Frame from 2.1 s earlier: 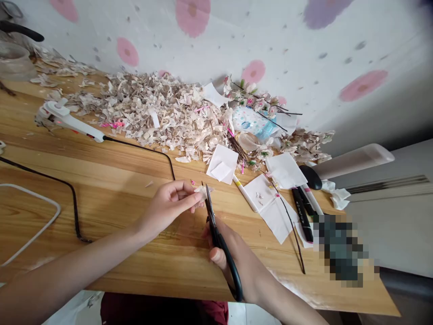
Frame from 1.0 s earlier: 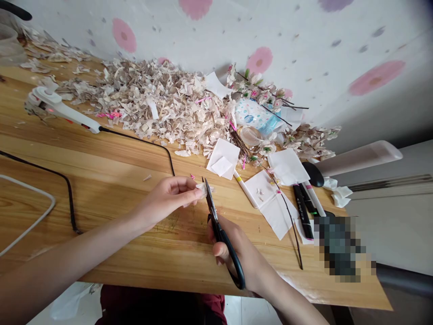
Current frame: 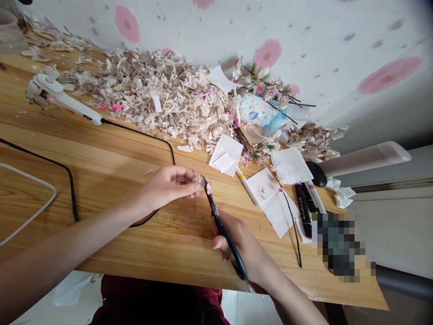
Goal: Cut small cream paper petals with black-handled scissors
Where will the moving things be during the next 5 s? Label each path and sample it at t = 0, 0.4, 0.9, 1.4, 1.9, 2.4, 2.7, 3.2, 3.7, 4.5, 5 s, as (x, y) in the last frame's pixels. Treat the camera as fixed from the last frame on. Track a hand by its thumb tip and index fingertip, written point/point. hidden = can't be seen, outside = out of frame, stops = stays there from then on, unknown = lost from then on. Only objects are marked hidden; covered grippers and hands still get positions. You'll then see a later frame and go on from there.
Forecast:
black-handled scissors: (219, 223) (218, 222) (219, 224) (219, 227) (220, 229) (221, 233) (220, 234) (219, 240) (220, 239) (219, 219) (217, 221)
small cream paper petal: (202, 183) (199, 182) (198, 180) (198, 187) (198, 194) (196, 198) (193, 199) (189, 206) (187, 204) (198, 180) (197, 181)
left hand: (206, 186)/(200, 189) (204, 186)/(198, 188) (201, 183)/(198, 187) (204, 192)/(197, 194) (201, 201)/(193, 199) (199, 205)/(193, 198) (194, 207)/(203, 188) (189, 215)/(206, 188) (185, 203)/(200, 181) (201, 188)/(195, 189) (199, 185)/(193, 187)
right hand: (214, 242)/(212, 236) (214, 242)/(211, 238) (218, 246)/(218, 242) (223, 252)/(217, 243) (221, 255)/(220, 246) (219, 255)/(225, 249) (220, 256)/(225, 251) (218, 263)/(226, 256) (220, 259)/(229, 257) (212, 231)/(221, 237) (214, 240)/(219, 240)

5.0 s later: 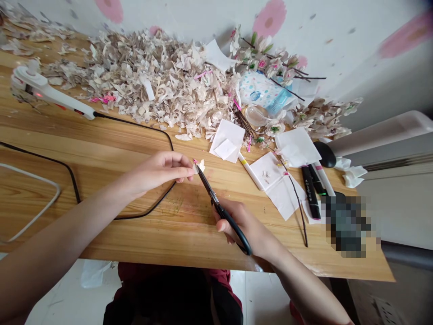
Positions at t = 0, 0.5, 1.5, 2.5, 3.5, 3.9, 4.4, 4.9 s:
black-handled scissors: (219, 208) (220, 213) (220, 216) (220, 217) (286, 164) (292, 165) (242, 179) (219, 190)
small cream paper petal: (197, 169) (197, 177) (199, 181) (197, 185) (186, 175) (185, 174) (190, 179) (206, 200)
left hand: (199, 172)/(193, 175) (198, 182)/(190, 184) (197, 185)/(190, 186) (198, 191)/(188, 191) (193, 168)/(192, 169) (189, 174)/(186, 167) (192, 178)/(194, 174) (207, 198)/(207, 197)
right hand: (216, 226)/(223, 226) (226, 240)/(221, 230) (231, 240)/(221, 236) (224, 238)/(225, 235) (266, 168)/(270, 174) (279, 167)/(279, 173) (229, 182)/(230, 187) (205, 196)/(209, 196)

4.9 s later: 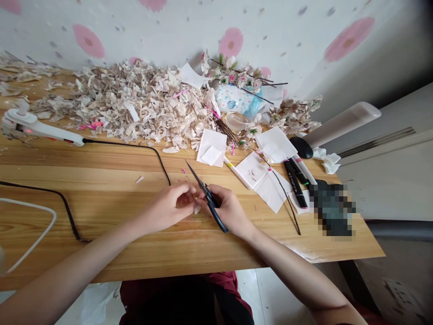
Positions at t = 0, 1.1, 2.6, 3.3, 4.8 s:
black-handled scissors: (208, 196) (213, 207) (203, 221) (207, 220) (211, 216)
small cream paper petal: (197, 207) (190, 187) (189, 188) (184, 189) (179, 180)
left hand: (198, 205)/(198, 204) (193, 185)/(188, 191) (191, 189)/(179, 197) (188, 187)/(180, 194) (186, 188)/(182, 187)
right hand: (195, 203)/(200, 203) (219, 228)/(204, 214) (200, 246)/(201, 234) (203, 241)/(212, 238) (214, 242)/(213, 232)

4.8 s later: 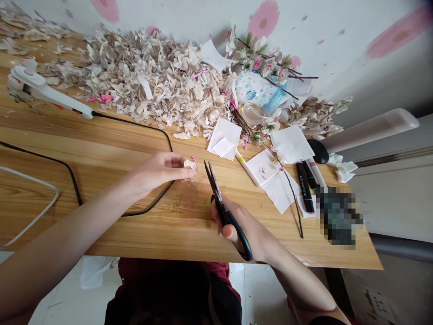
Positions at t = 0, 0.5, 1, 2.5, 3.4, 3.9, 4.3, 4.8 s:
black-handled scissors: (221, 207) (219, 193) (229, 188) (219, 211) (223, 215) (228, 193) (222, 192) (226, 186)
small cream paper petal: (191, 166) (204, 199) (213, 189) (202, 175) (194, 186) (201, 202) (206, 204) (209, 194)
left hand: (198, 175)/(193, 173) (206, 210)/(202, 206) (212, 196)/(207, 195) (203, 182)/(195, 187) (199, 191)/(191, 194) (204, 209)/(196, 204) (207, 209)/(203, 206) (209, 195)/(208, 195)
right hand: (227, 234)/(220, 223) (205, 202)/(213, 205) (213, 190)/(215, 197) (223, 233)/(218, 230) (215, 237)/(233, 233) (208, 203)/(210, 205) (203, 204)/(210, 205) (210, 192)/(214, 195)

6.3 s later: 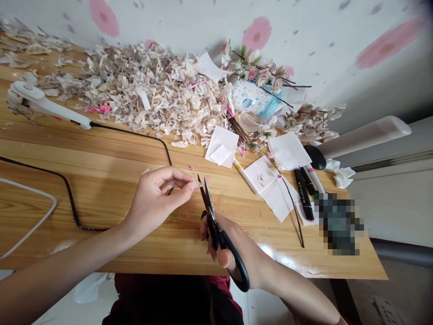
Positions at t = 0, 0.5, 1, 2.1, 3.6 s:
black-handled scissors: (216, 229) (214, 227) (215, 225) (230, 197) (281, 169)
small cream paper petal: (199, 184) (200, 188) (200, 187) (209, 205) (200, 185)
left hand: (196, 185)/(194, 186) (198, 189)/(196, 188) (199, 188)/(195, 188) (213, 201)/(204, 212) (200, 172)/(198, 189)
right hand: (226, 263)/(205, 240) (222, 257)/(205, 238) (218, 253)/(212, 242) (211, 206)/(210, 213) (273, 170)/(275, 176)

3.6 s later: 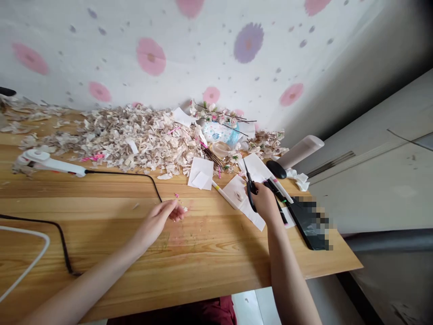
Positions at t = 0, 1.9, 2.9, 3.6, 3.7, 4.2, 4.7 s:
black-handled scissors: (250, 185) (222, 198) (218, 210) (215, 211) stops
left hand: (183, 199)/(184, 214) (178, 204)/(184, 203) (200, 214)/(197, 221) (198, 214)/(197, 220) (198, 214)/(196, 219) (201, 222)/(199, 221) (199, 217)/(196, 217)
right hand: (244, 187)/(247, 192) (214, 197)/(214, 210) (199, 226)/(207, 215) (200, 221)/(208, 219) (201, 218)/(210, 218) (200, 220)/(205, 219) (200, 217)/(206, 217)

